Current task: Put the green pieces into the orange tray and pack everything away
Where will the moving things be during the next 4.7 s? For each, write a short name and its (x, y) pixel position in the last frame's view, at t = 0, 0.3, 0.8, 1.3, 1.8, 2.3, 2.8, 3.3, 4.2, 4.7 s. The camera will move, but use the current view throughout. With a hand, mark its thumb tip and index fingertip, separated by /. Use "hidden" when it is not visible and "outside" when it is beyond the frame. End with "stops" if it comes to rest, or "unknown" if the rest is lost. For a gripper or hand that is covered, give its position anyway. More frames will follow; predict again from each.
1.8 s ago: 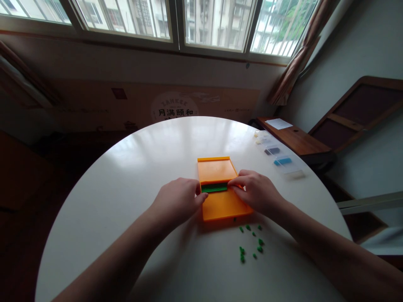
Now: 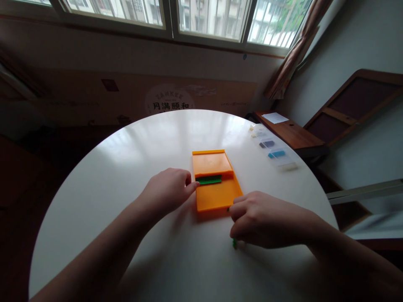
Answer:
small green piece: (234, 240) (233, 239) (232, 237) (229, 186) (224, 184) (226, 189) (226, 187) (222, 181) stops
right hand: (241, 235)/(244, 242) (241, 238)/(236, 243) (241, 234)/(243, 242) (233, 187)/(230, 187) (230, 186)/(222, 186) (226, 191)/(220, 188) (230, 188)/(225, 188) (234, 183)/(223, 182) (233, 181)/(222, 180) (230, 180)/(223, 181)

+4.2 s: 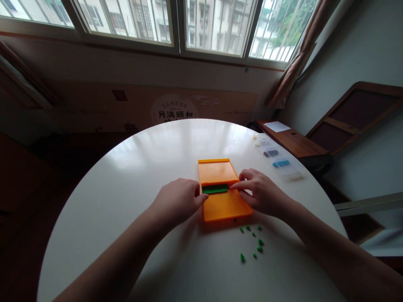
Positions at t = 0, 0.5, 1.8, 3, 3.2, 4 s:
small green piece: (242, 258) (242, 258) (243, 257) (233, 201) (233, 201) (229, 190)
right hand: (240, 191)/(229, 189) (237, 190)/(230, 190) (253, 255)/(251, 261) (239, 200)/(235, 201) (237, 201)/(235, 202) (237, 191)/(230, 191)

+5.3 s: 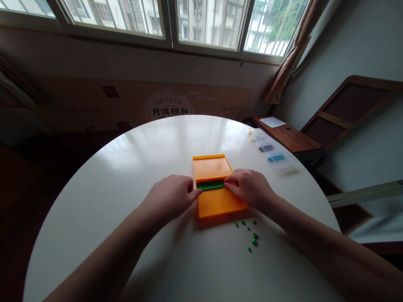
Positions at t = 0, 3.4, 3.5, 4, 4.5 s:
small green piece: (256, 236) (225, 187) stops

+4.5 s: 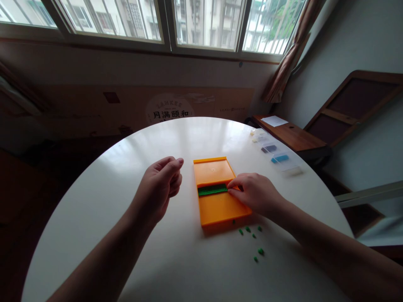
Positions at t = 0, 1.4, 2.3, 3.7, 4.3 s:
small green piece: (241, 232) (241, 232) (241, 232) hidden (235, 187)
left hand: (185, 162)/(168, 177) (181, 161)/(166, 175) (187, 166)/(174, 178) (185, 164)/(174, 178) (199, 177)/(188, 189)
right hand: (231, 189)/(229, 190) (231, 189)/(228, 190) (261, 223)/(252, 232) (236, 239)/(243, 240) (241, 188)/(236, 189)

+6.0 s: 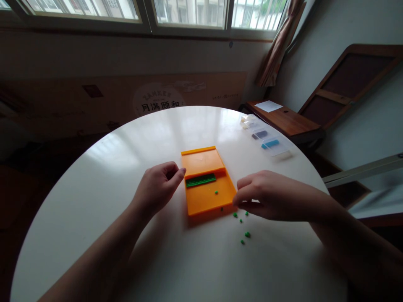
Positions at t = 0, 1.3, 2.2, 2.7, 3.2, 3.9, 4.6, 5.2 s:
small green piece: (247, 235) (247, 235) (246, 236) (224, 182) (218, 186) (219, 181) (216, 177) (215, 177)
left hand: (186, 171)/(173, 184) (189, 180)/(180, 181) (189, 180)/(181, 182) (190, 183)/(181, 184) stops
right hand: (245, 206)/(241, 214) (246, 204)/(239, 208) (254, 232)/(256, 239) (232, 185)/(226, 187) (224, 183)/(217, 183) (225, 178)/(219, 179) (224, 177)/(217, 177) (222, 176)/(216, 177)

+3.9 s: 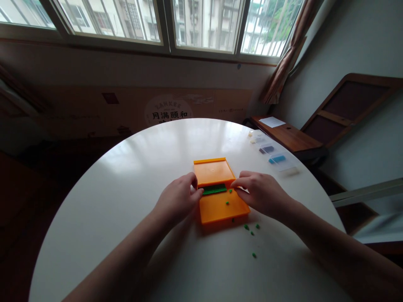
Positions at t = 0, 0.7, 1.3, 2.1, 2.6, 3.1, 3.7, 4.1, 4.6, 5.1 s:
small green piece: (253, 233) (253, 233) (253, 233) (253, 233) (253, 233) (253, 233) (253, 230) (256, 227) (249, 218) (229, 191)
right hand: (237, 189)/(230, 189) (235, 187)/(228, 187) (233, 187)/(227, 187) (239, 186)/(231, 187) (267, 224)/(260, 232) (262, 230)/(258, 237) (262, 228)/(261, 236) (265, 225)/(258, 231) (257, 217)/(251, 220) (235, 192)/(231, 194)

